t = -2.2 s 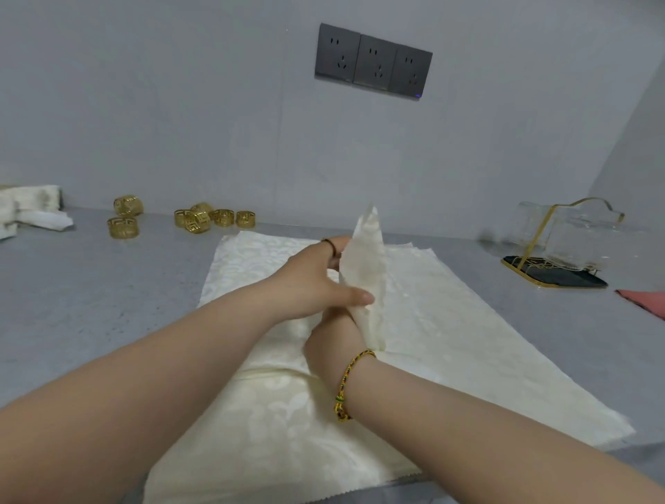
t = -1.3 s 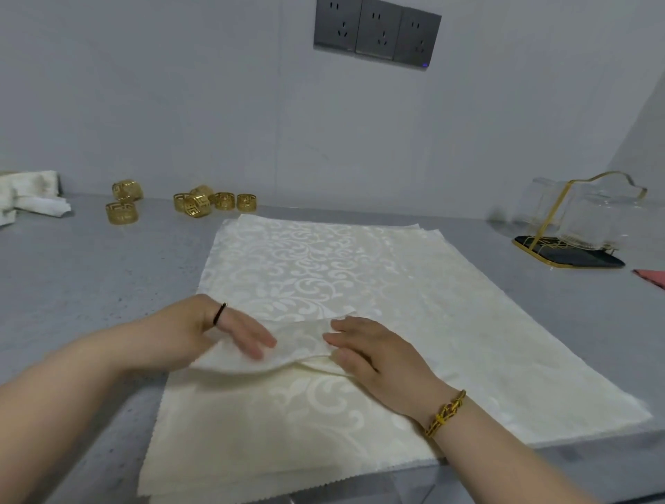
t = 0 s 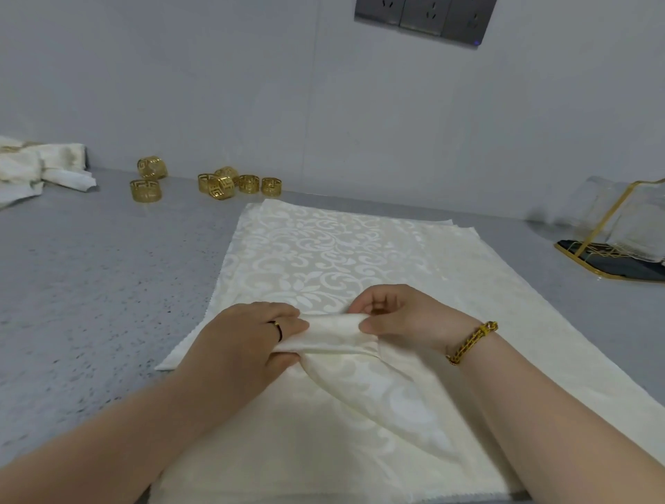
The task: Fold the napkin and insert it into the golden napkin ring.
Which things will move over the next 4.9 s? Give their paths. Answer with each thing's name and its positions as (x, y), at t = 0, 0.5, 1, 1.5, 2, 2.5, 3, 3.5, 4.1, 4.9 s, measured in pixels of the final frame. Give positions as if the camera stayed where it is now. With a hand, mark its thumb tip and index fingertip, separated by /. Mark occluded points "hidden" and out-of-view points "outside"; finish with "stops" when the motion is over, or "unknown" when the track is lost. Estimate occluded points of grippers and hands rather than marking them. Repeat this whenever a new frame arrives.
cream patterned cloth napkin: (327, 343) (312, 344) (292, 346) (290, 346) (277, 339) (278, 331) (290, 321) (296, 316) (301, 324) (178, 251)
left hand: (298, 349)/(300, 339) (326, 336)/(315, 277) (265, 322)/(257, 321) (276, 328)/(263, 324) (276, 328)/(262, 323) (294, 308)/(261, 320) (296, 324)/(273, 320) (301, 301)/(310, 262) (309, 320)/(299, 325) (174, 238)/(179, 234)
right hand: (353, 332)/(347, 317) (332, 329)/(322, 322) (318, 318)/(336, 313) (349, 355)/(372, 354) (294, 370)/(297, 347) (289, 326)/(284, 326) (292, 324)/(287, 321) (295, 310)/(297, 296) (300, 327)/(298, 320) (251, 204)/(246, 186)

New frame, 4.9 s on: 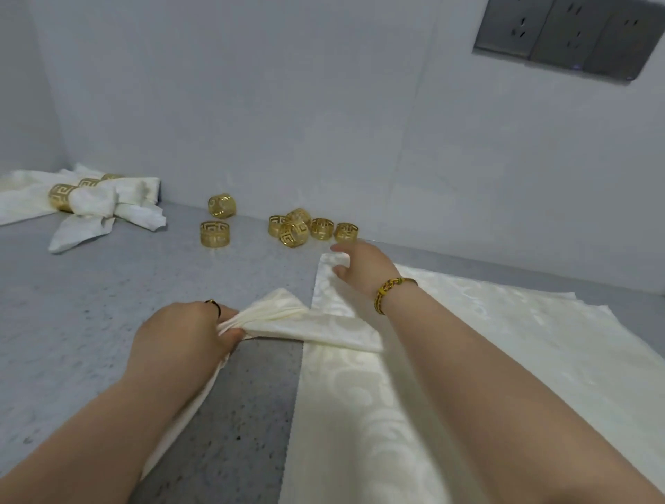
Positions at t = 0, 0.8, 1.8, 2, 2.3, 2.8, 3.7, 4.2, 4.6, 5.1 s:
cream patterned cloth napkin: (249, 324) (245, 321) (298, 360) (299, 349) (302, 346) (341, 393) (349, 399) stops
golden napkin ring: (293, 234) (307, 230) (457, 365) (479, 379) (474, 389) (485, 400) (454, 404) (465, 411) (511, 422) (493, 428)
left hand: (248, 309)/(252, 301) (244, 300)/(246, 286) (294, 347)/(298, 337) (285, 347)/(289, 333) (285, 345)/(291, 339) (347, 387)/(349, 368) (349, 387)/(351, 358) stops
right hand: (334, 263)/(328, 239) (297, 234)/(309, 215) (440, 370)/(437, 331) (456, 376)/(467, 344) (451, 385)/(467, 356) (452, 399)/(477, 368) (451, 425)/(436, 394) (466, 389)/(482, 409) (517, 378)/(522, 393) (506, 407)/(513, 418)

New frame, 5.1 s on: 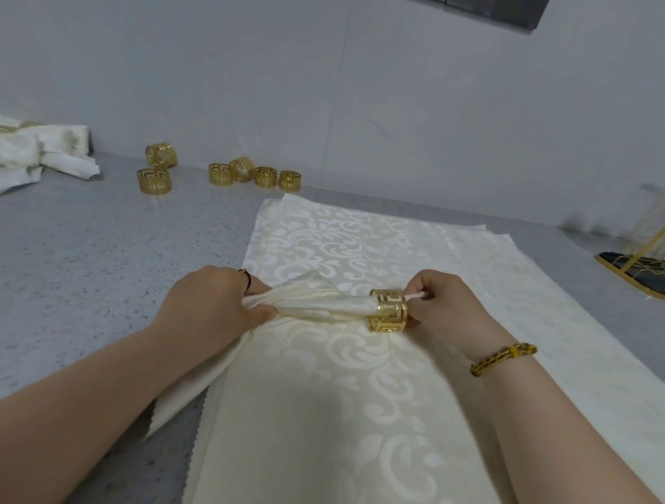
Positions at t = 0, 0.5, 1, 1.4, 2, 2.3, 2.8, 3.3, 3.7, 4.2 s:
cream patterned cloth napkin: (279, 303) (288, 327) (302, 340) (320, 349) (322, 351) (330, 355) (331, 341) (315, 339) (312, 328) (309, 307)
golden napkin ring: (388, 311) (391, 311) (393, 334) (388, 334) (367, 326) (362, 326) (371, 333) (370, 331) (367, 318) (366, 300)
left hand: (278, 291)/(279, 272) (297, 318)/(300, 301) (337, 364)/(265, 338) (346, 323)/(352, 326) (399, 342)/(388, 299) (388, 356)/(376, 303) (376, 312)/(380, 289) (335, 309)/(310, 298) (328, 290)/(306, 298) (317, 266)/(298, 267)
right hand: (403, 300)/(402, 302) (404, 298)/(400, 306) (409, 312)/(388, 322) (404, 310)/(388, 322) (416, 315)/(390, 317) (429, 354)/(433, 371) (350, 326)/(356, 291) (353, 328)/(365, 306) (346, 319)/(361, 293) (357, 311)/(360, 276)

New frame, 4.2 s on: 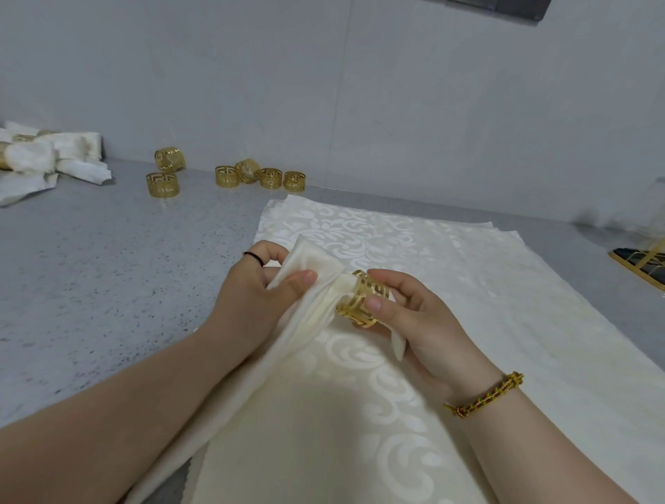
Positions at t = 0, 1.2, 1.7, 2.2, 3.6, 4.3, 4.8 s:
cream patterned cloth napkin: (306, 307) (316, 336) (327, 345) (336, 328) (296, 333) (312, 329) (318, 330)
golden napkin ring: (363, 299) (352, 319) (338, 323) (316, 324) (311, 329) (312, 324) (316, 325)
left hand: (315, 266)/(296, 267) (343, 312)/(331, 325) (373, 339)/(370, 279) (347, 332)/(323, 312) (298, 356)/(281, 296) (256, 284)/(239, 297) (303, 342)/(289, 331)
right hand: (352, 311)/(358, 275) (343, 316)/(346, 321) (334, 321)/(349, 327) (358, 304)/(374, 316) (302, 354)/(287, 272) (340, 336)/(348, 273) (381, 392)/(388, 399)

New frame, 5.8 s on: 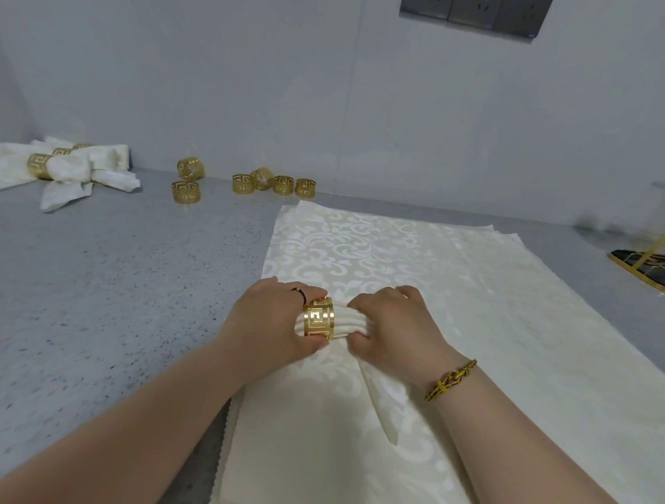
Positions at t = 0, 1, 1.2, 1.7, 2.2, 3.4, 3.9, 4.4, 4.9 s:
cream patterned cloth napkin: (330, 322) (318, 327) (323, 330) (277, 307) (134, 201) (30, 181) (26, 176) (19, 178) (19, 178)
golden napkin ring: (319, 318) (318, 322) (325, 325) (278, 299) (132, 196) (25, 177) (20, 172) stops
left hand: (345, 324)/(343, 271) (284, 348)/(254, 266) (285, 317)/(254, 276) (204, 286)/(208, 258) (77, 184)/(62, 168) (0, 176)/outside outside (75, 190)/(82, 178) (217, 281)/(225, 276)
right hand: (349, 325)/(338, 310) (374, 342)/(388, 326) (367, 309)/(390, 330) (322, 292)/(324, 283) (186, 190)/(187, 197) (69, 165)/(71, 170) (76, 168)/(89, 164) (144, 177)/(131, 171) (310, 296)/(305, 286)

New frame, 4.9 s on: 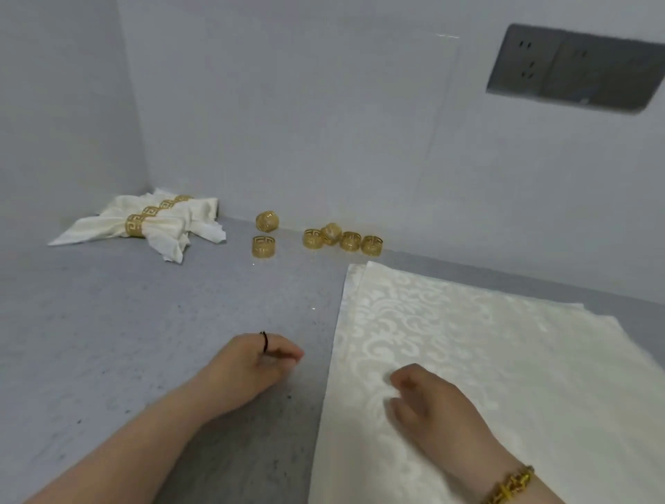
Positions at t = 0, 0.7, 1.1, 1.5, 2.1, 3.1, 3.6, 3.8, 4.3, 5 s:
cream patterned cloth napkin: (494, 385) (494, 385) (494, 385) (494, 385) outside (598, 502) outside outside (357, 428) (344, 375)
left hand: (295, 357)/(306, 357) outside outside outside (353, 499)/outside (409, 396)/(420, 353) (331, 398)/(331, 432) (290, 478)/(267, 497) (245, 380)/(242, 394) (304, 368)/(300, 324)
right hand: (385, 384)/(381, 372) outside/(424, 480) outside outside outside outside (559, 478)/outside (522, 445)/outside (445, 358)/(438, 359) (409, 290)/(402, 298)

